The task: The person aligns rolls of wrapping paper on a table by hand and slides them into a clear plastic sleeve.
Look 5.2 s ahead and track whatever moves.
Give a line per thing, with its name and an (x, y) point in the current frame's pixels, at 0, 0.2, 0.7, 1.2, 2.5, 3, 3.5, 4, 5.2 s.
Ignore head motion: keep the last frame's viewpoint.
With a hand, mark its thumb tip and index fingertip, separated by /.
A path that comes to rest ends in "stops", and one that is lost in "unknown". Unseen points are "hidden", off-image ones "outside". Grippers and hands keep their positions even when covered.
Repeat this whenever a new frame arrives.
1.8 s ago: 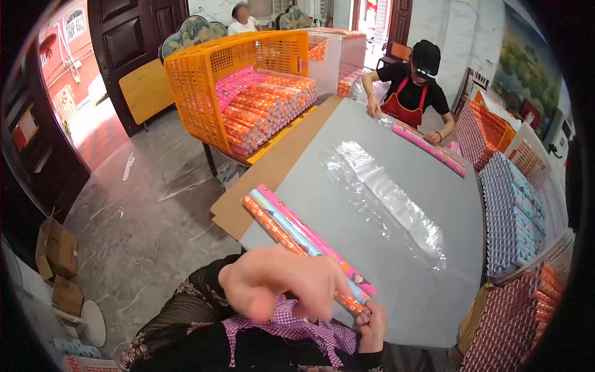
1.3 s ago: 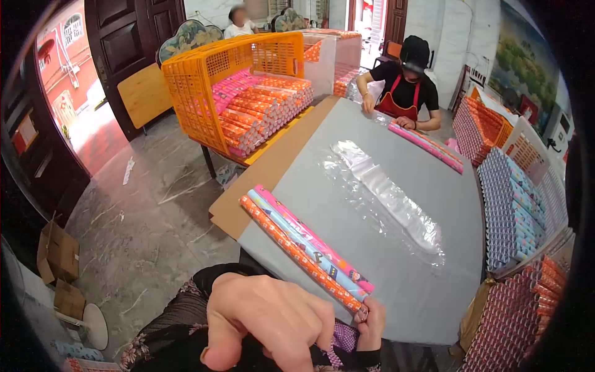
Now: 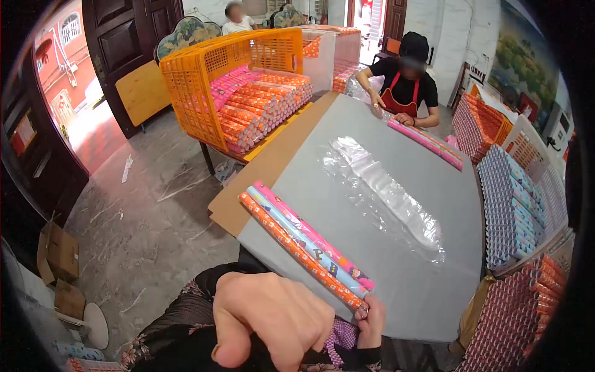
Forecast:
left hand: (204, 354)/outside (234, 363)/(281, 355) (274, 356)/(266, 335) (277, 348)/(276, 334) (283, 349)/(275, 330) (282, 354)/(276, 334) (277, 353)/(274, 335) (334, 278)/(328, 281) unknown

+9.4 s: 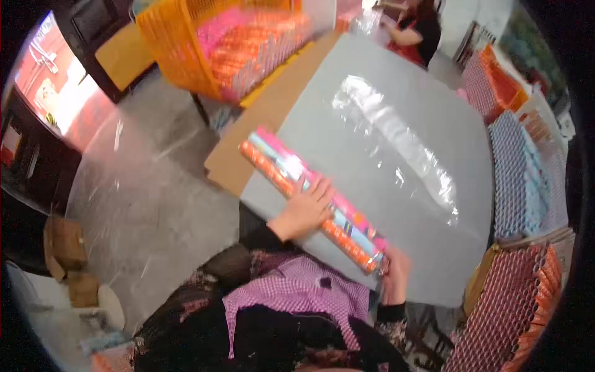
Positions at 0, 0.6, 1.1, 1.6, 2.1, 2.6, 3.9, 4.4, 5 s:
three wrapping paper rolls in a clear plastic sleeve: (314, 198) (315, 196) (315, 196) (316, 198) (315, 198) (315, 195) (315, 198) (316, 196) (310, 176)
right hand: (388, 246)/(390, 256) (385, 256)/(382, 266) (376, 257)/(373, 264) (377, 257)/(372, 260) (377, 258)/(373, 263) (376, 257)/(372, 261) (376, 257)/(372, 261) (377, 257)/(372, 261) (377, 228)/(376, 238)

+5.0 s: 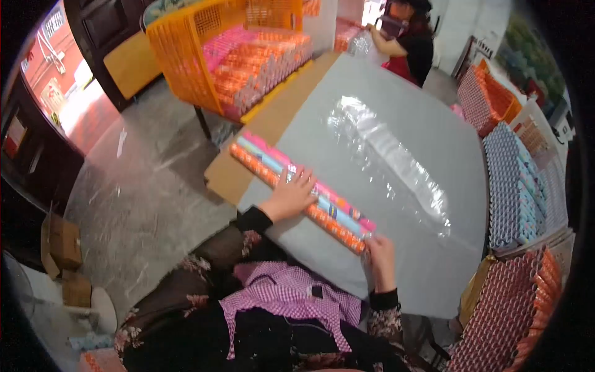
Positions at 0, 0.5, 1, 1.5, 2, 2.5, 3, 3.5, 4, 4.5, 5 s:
left hand: (313, 199)/(313, 178) (325, 198)/(320, 173) (328, 200)/(319, 171) (323, 195)/(317, 168) stops
right hand: (367, 238)/(366, 248) (373, 231)/(374, 237) (378, 229)/(381, 235) (369, 226)/(369, 234) (456, 238)/(448, 213) unknown

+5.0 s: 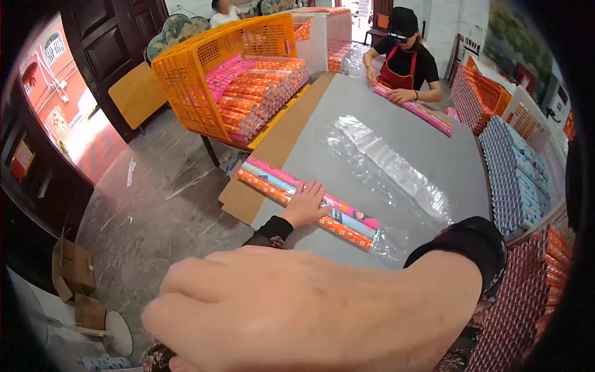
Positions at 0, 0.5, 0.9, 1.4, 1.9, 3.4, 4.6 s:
right hand: (198, 358)/(182, 320) (247, 309)/(242, 295) (231, 347)/(233, 324) (339, 269)/(333, 247) (418, 249)/(419, 247) (378, 248)/(377, 244) (376, 243)/(373, 245)

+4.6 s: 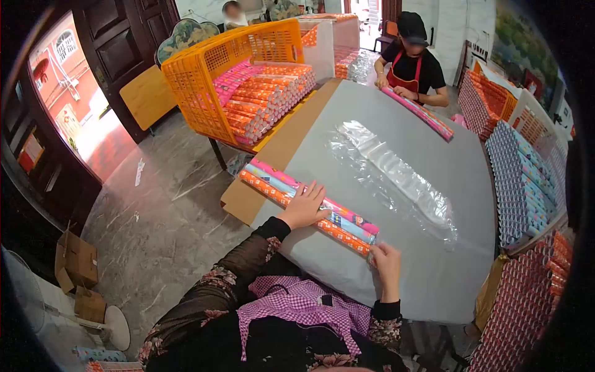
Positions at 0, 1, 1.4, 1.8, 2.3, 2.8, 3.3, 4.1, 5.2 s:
right hand: (374, 247)/(372, 250) (371, 243)/(369, 249) (370, 243)/(372, 248) (370, 243)/(373, 248) (370, 245)/(369, 252) (371, 247)/(370, 254) (373, 250)/(373, 258) (366, 256)/(365, 263) (372, 260)/(374, 266)

